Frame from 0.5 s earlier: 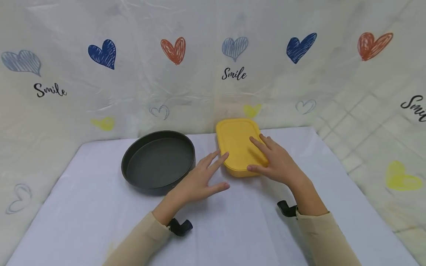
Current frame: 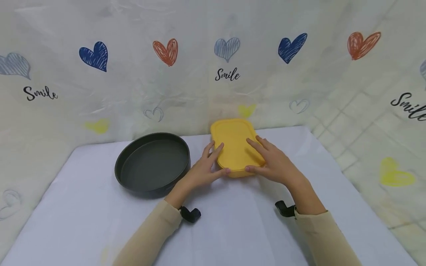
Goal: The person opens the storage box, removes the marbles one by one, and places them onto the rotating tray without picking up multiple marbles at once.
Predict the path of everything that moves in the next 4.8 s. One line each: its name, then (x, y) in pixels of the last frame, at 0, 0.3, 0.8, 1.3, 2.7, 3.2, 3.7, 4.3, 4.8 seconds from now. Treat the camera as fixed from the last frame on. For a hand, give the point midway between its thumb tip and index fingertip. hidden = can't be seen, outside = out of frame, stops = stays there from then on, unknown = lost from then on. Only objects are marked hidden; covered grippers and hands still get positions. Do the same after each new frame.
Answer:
yellow plastic lid: (237, 144) (237, 144) (237, 144) (237, 144) (237, 143) (238, 140) (241, 135) (247, 130) (254, 127)
right hand: (252, 155) (251, 159) (253, 166) (263, 167) (264, 167) (265, 163) (267, 153) (275, 143) (283, 136)

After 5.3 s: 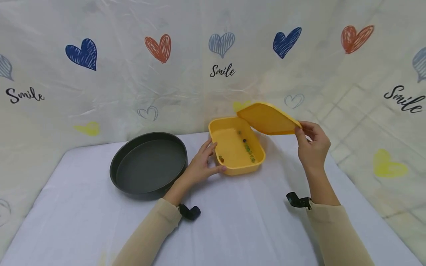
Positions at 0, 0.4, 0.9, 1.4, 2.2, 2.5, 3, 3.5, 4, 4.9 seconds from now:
yellow plastic lid: (268, 120) (283, 121) (295, 132) (290, 141) (280, 142) (276, 142) (273, 144) stops
right hand: (304, 124) (321, 131) (319, 145) (304, 153) (289, 159) (288, 163) (286, 166) (284, 152) (245, 140) (225, 155)

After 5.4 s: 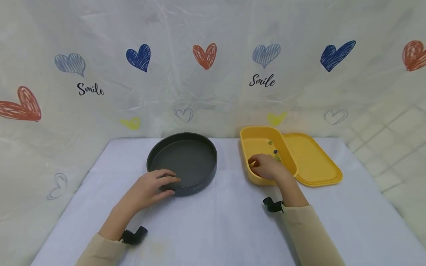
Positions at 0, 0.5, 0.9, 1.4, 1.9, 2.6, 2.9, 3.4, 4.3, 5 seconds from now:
green glass marble: hidden hidden hidden (249, 151) (240, 149) (206, 152) (199, 154) (186, 160) hidden (181, 141)
left hand: (181, 189) (177, 190) (185, 191) (173, 189) stops
right hand: (256, 167) (258, 169) (258, 167) (254, 149) (248, 146) (212, 151) (205, 152) (193, 160) (189, 177) (192, 168)

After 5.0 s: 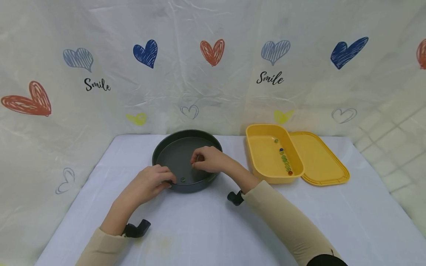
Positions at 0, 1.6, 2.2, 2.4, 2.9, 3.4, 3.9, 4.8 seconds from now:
blue glass marble: (282, 149) hidden hidden hidden hidden hidden (263, 157) (236, 157)
right hand: (198, 166) (276, 147) unknown

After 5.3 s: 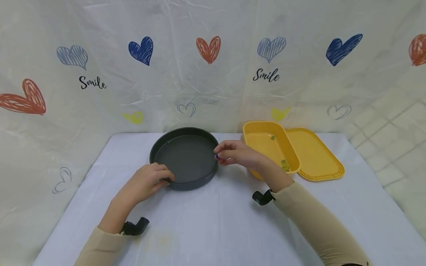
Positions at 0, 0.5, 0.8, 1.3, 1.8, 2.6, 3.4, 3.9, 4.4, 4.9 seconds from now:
blue glass marble: (218, 157) (201, 159) (194, 159) hidden hidden hidden hidden hidden (165, 143) (165, 143)
right hand: (222, 155) (206, 157) (199, 158) (194, 166) (195, 174) (195, 170) (240, 136) (261, 132) (268, 139) (270, 146)

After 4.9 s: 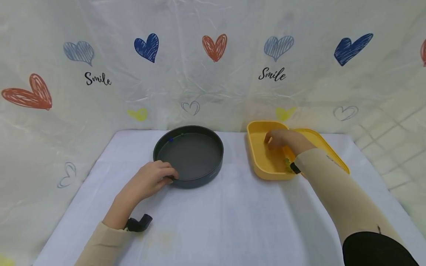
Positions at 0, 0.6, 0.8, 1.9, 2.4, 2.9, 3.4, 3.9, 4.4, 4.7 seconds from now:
green glass marble: hidden hidden hidden (255, 141) (245, 143) (237, 144) (223, 147) (209, 147) (195, 153) (193, 156)
right hand: (274, 146) (277, 147) (278, 145) (258, 137) (249, 139) (240, 140) (226, 143) (211, 144) (198, 151) (197, 154)

